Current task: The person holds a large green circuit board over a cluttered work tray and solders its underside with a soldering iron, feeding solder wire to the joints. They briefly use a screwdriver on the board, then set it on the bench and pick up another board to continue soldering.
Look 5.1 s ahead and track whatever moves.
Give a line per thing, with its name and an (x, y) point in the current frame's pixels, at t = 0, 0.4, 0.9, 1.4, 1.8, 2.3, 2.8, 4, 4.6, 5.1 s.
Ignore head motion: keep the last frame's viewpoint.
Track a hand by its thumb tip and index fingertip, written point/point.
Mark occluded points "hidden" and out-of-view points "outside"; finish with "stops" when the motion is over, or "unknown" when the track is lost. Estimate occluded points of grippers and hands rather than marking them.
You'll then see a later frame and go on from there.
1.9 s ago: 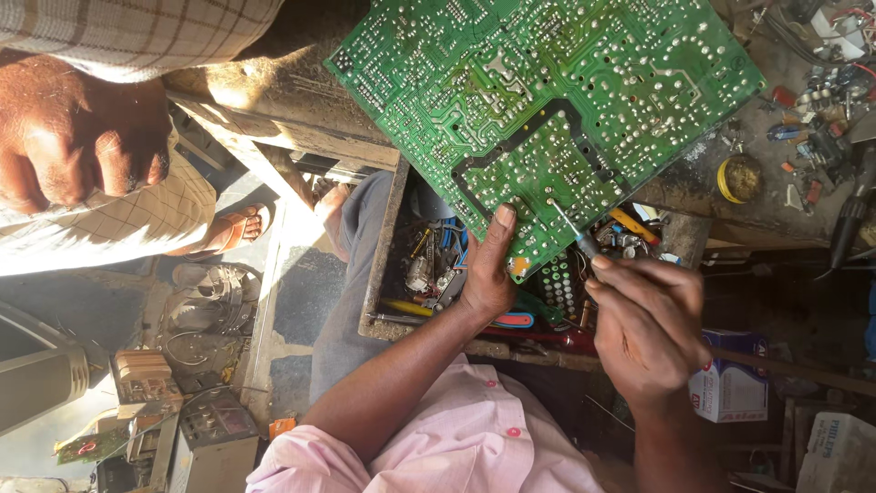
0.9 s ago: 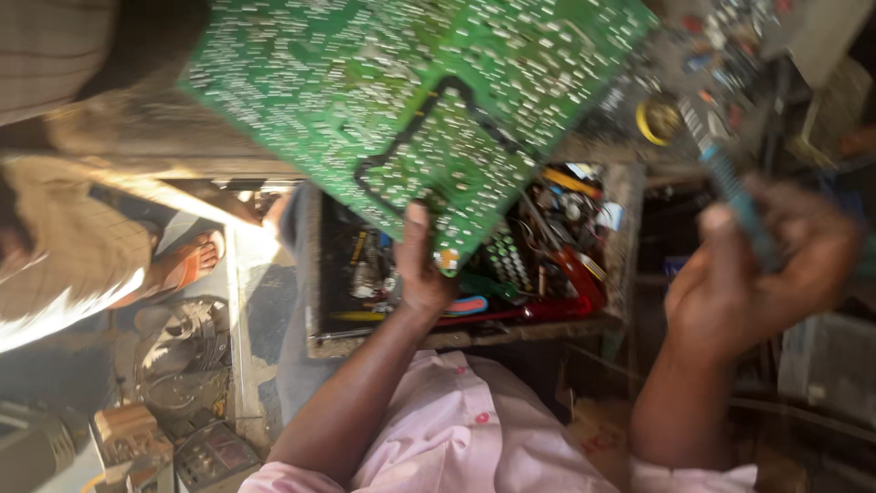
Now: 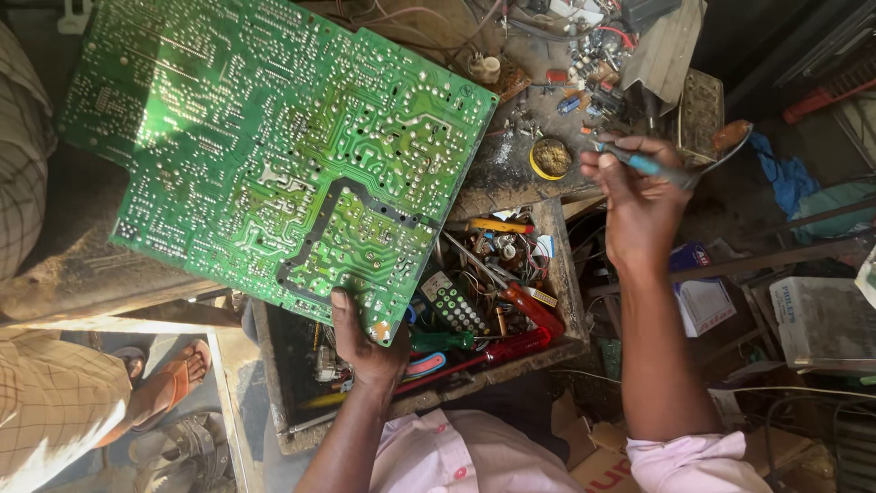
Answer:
large green circuit board: (290, 157) (289, 161) (292, 162) (292, 163) (335, 137) (342, 136) (340, 137) (339, 140) (297, 151) (285, 156)
small blue screwdriver: (630, 157) (604, 160) (594, 157) (600, 158) (590, 214) (467, 276) (460, 288) (481, 259) (581, 106) (553, 133)
left hand: (334, 296)/(356, 259) (335, 296)/(356, 259) (337, 295)/(365, 261) (339, 296)/(365, 261) (375, 282)/(391, 254) (395, 277)/(381, 249) (399, 275)/(383, 245) (407, 278)/(383, 259) (330, 287)/(355, 249) (333, 290)/(359, 250)
right hand: (609, 152)/(623, 141) (577, 162)/(597, 148) (569, 161)/(593, 146) (577, 160)/(600, 148) (582, 210)/(609, 191) (470, 270)/(496, 255) (469, 279)/(491, 268) (488, 255)/(506, 243) (570, 119)/(586, 115) (655, 182)/(681, 169)

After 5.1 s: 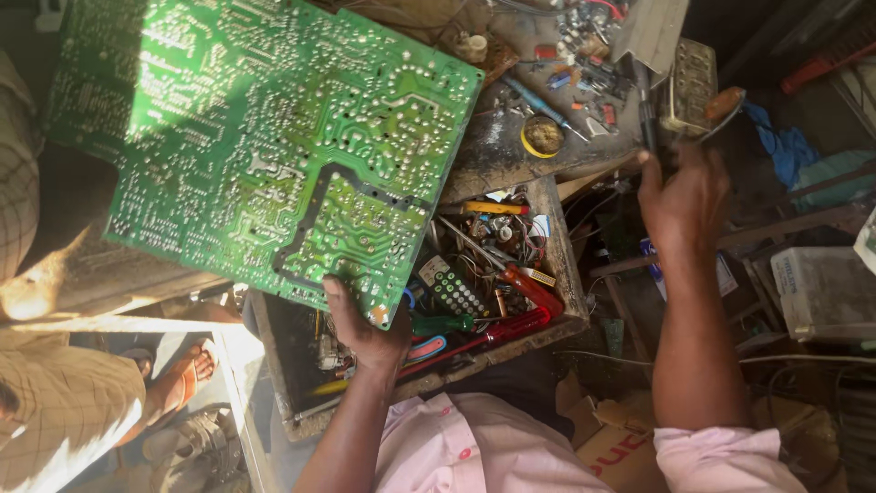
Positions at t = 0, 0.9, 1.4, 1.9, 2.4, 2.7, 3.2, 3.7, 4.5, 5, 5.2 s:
large green circuit board: (276, 148) (336, 117) (336, 116) (343, 117) (344, 118) (346, 119) stops
soldering iron with black handle: (642, 79) (708, 125) (586, 191) (567, 199) (537, 237) (536, 247) (537, 248) (552, 231) (487, 286) (454, 300) (451, 302)
left hand: (333, 280)/(356, 240) (394, 252)/(384, 226) (396, 252)/(387, 226) (414, 263)/(391, 234) (412, 264)/(390, 234) (416, 258)/(391, 230) (415, 265)/(393, 237) (415, 270)/(389, 237) (413, 280)/(389, 237) (412, 281)/(384, 237) (411, 280)/(381, 239)
right hand: (648, 156)/(675, 141) (780, 196)/(753, 197) (633, 188)/(629, 177) (614, 202)/(615, 183) (593, 258)/(570, 232) (607, 276)/(565, 263) (604, 285)/(577, 251) (617, 258)/(588, 229) (564, 328)/(532, 301) (539, 356)/(500, 313) (522, 344)/(491, 314)

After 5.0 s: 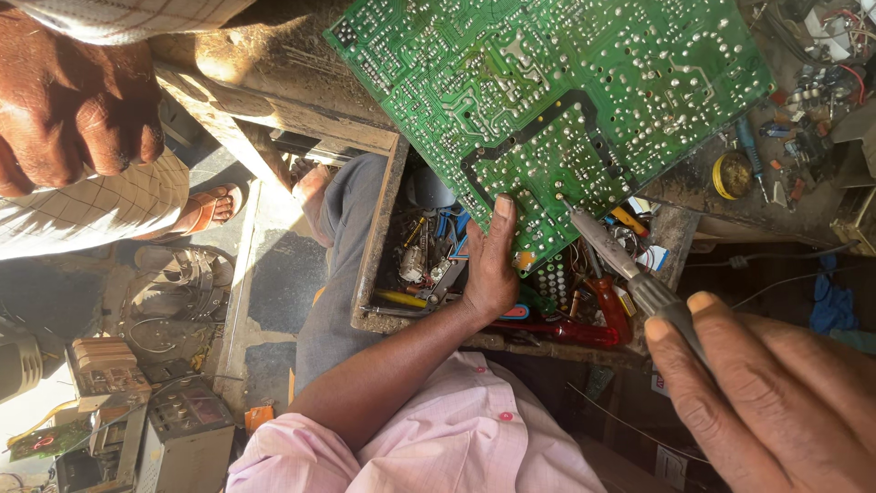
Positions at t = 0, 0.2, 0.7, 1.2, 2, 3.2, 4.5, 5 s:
large green circuit board: (547, 56) (548, 57) (545, 54) (538, 41) (545, 45) (567, 70) stops
soldering iron with black handle: (654, 297) (649, 296) (634, 294) (643, 274) (641, 292) (620, 306) (656, 269) (709, 180)
left hand: (496, 242)/(509, 189) (496, 240)/(506, 189) (506, 219)/(502, 178) (500, 185)/(523, 180) (541, 206)/(547, 196) (540, 223)/(532, 204) stops
right hand: (677, 387)/(663, 329) (664, 368)/(650, 324) (650, 368)/(640, 320) (689, 356)/(657, 293) (665, 385)/(652, 322) (660, 395)/(638, 333) (678, 331)/(683, 279) (767, 182)/(749, 158)

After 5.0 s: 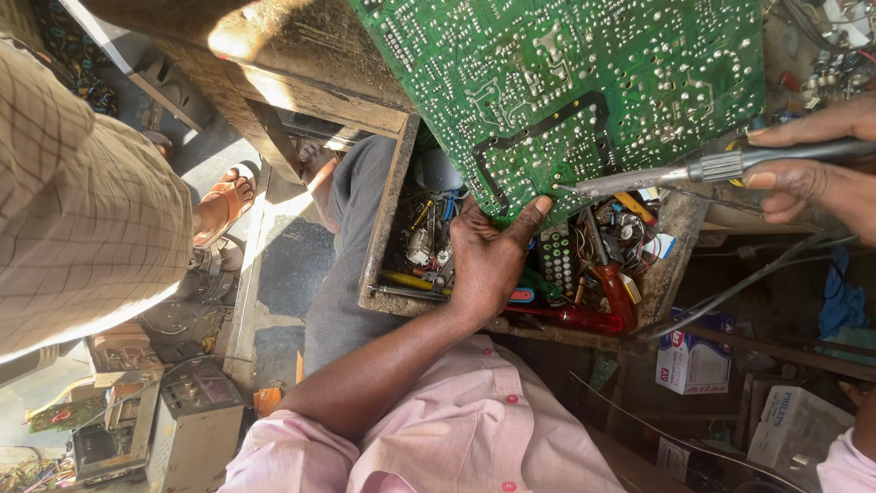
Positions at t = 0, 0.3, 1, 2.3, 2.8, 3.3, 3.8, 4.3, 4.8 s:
large green circuit board: (572, 49) (572, 48) (565, 49) (550, 52) (550, 50) (565, 1) (552, 2) (549, 2) outside
soldering iron with black handle: (719, 167) (720, 180) (677, 252) (669, 233) (665, 240) (621, 193) (601, 172) (600, 166) (590, 164)
left hand: (543, 202)/(536, 187) (543, 200)/(536, 185) (537, 200)/(531, 187) (528, 202)/(522, 191) (530, 202)/(526, 194) (529, 181)/(526, 172) (526, 176)/(527, 168) (525, 173)/(522, 160) (513, 169)/(509, 165)
right hand: (778, 169)/(760, 145) (762, 182)/(746, 159) (724, 308)/(691, 247) (697, 275)/(688, 228) (706, 284)/(692, 236) (630, 222)/(631, 192) (610, 205)/(610, 172) (614, 191)/(611, 162) (601, 187)/(597, 160)

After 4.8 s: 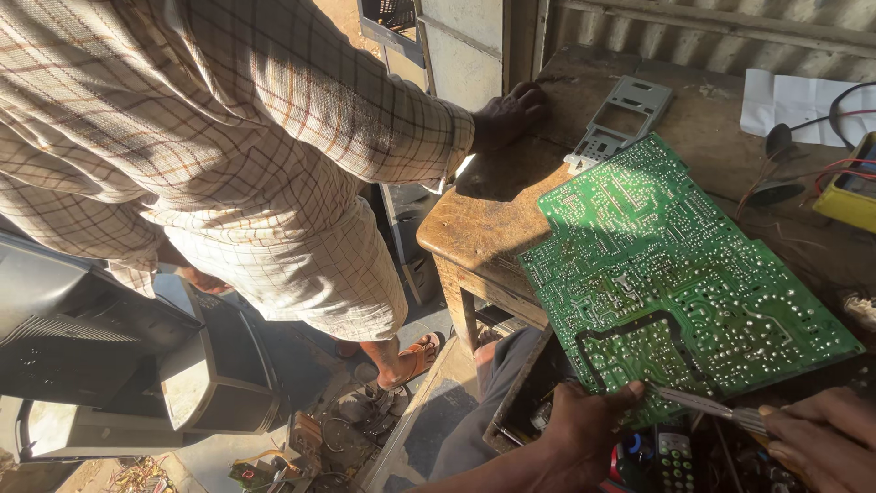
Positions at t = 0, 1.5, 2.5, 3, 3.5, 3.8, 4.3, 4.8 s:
large green circuit board: (667, 274) (667, 297) (667, 298) (667, 297) (669, 298) stops
soldering iron with black handle: (750, 418) outside outside outside outside outside outside outside
left hand: (635, 383)/(635, 381) (648, 411)/(655, 403) (650, 412)/(659, 409) (649, 413)/(659, 412) (635, 406)/(656, 407) (594, 374)/(644, 371) (590, 367)/(633, 359) (590, 367)/(632, 359)
right hand: (767, 448)/(758, 416) outside outside outside outside outside outside outside

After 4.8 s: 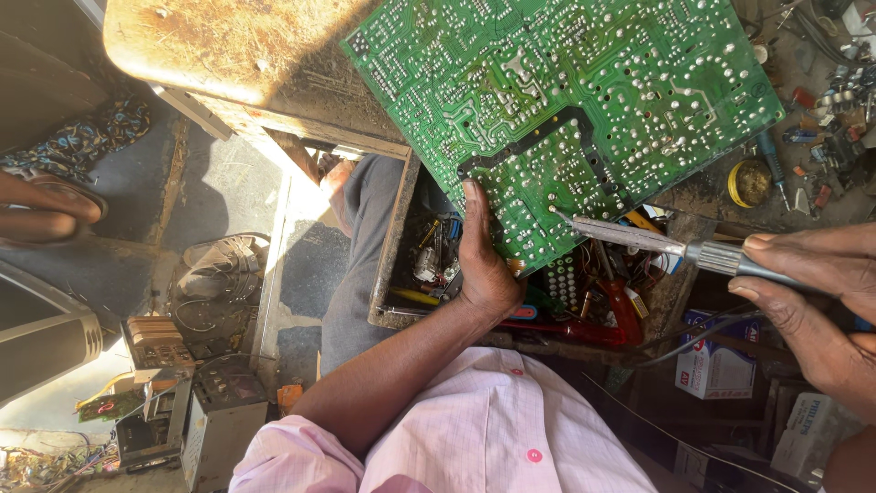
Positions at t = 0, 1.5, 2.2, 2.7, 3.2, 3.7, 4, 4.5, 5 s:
large green circuit board: (550, 68) (549, 70) (553, 69) (555, 70) (542, 74) (537, 125) (538, 85) (551, 68) (551, 68)
soldering iron with black handle: (717, 257) (709, 271) (752, 221) (751, 213) (872, 268) (840, 317) (819, 316) (864, 307) (805, 272)
left hand: (463, 187)/(503, 158) (532, 234)/(535, 222) (540, 238)/(537, 219) (538, 240)/(528, 205) (523, 246)/(516, 240) (519, 307)/(547, 262) (523, 272)/(537, 243) (579, 350)/(609, 307) (524, 256)/(502, 219)
right hand: (743, 289)/(752, 260) (733, 311)/(748, 281) (791, 228)/(797, 214) (790, 211)/(781, 204) outside (867, 402)/(859, 403) (849, 360)/(848, 356) outside/(873, 359) (849, 305)/(850, 300)

